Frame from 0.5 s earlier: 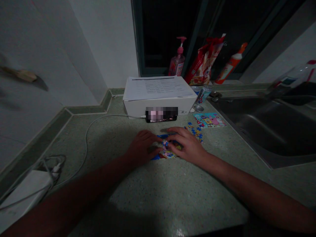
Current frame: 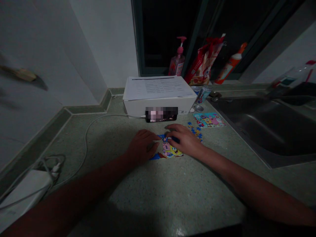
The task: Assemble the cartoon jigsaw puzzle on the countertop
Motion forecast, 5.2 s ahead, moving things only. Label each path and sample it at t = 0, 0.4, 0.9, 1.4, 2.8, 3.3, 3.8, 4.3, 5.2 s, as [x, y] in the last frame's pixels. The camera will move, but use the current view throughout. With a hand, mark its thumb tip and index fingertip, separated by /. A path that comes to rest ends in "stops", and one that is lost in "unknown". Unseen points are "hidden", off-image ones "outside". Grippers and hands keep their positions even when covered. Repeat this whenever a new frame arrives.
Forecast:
left hand: [157, 142]/[159, 141] [157, 142]/[160, 142] [157, 143]/[160, 142] [157, 142]/[160, 142] [160, 146]/[162, 144] [160, 145]/[158, 144] [162, 146]/[160, 144] [160, 146]/[162, 145] [159, 146]/[163, 147]
right hand: [169, 139]/[165, 138] [167, 140]/[164, 138] [167, 140]/[163, 139] [168, 140]/[163, 139] [168, 145]/[163, 144] [173, 137]/[170, 136] [166, 145]/[162, 142] [166, 147]/[164, 145] [170, 143]/[169, 144]

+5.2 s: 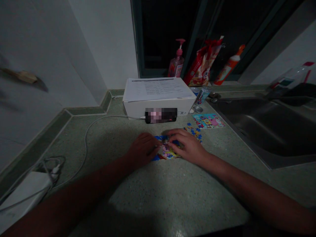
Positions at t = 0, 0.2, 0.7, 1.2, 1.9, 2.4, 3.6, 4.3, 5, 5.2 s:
blue and pink jigsaw piece: [166, 142] [180, 131] [190, 136] hidden hidden hidden [188, 137] stops
left hand: [159, 147]/[162, 148] [156, 144]/[159, 144] [152, 140]/[156, 140] stops
right hand: [169, 144]/[169, 145] [184, 130]/[183, 132] [192, 136]/[193, 140] [186, 137]/[186, 139] [184, 141]/[180, 139] [188, 139]/[183, 139] [202, 134]/[198, 137] [194, 138]/[188, 135] [191, 138]/[188, 137] [191, 138]/[187, 137]

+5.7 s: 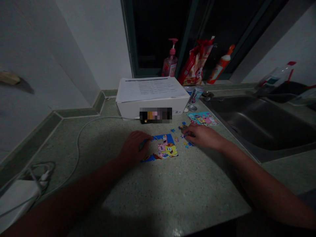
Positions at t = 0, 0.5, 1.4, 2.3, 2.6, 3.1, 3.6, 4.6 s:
right hand: [187, 136]/[183, 135] [191, 132]/[187, 133] [197, 131]/[191, 133] [198, 141]/[196, 141] [197, 142]/[196, 142] [197, 141]/[196, 142] [197, 140]/[195, 141] [180, 140]/[176, 138]

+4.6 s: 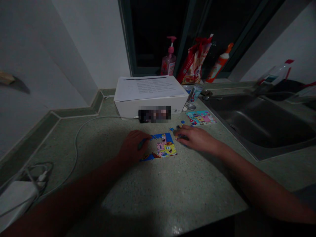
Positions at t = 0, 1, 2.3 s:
blue patterned jigsaw piece: hidden [190, 139] [182, 136]
right hand: [179, 138]/[175, 137] [194, 144]/[192, 144] [184, 137]/[180, 137]

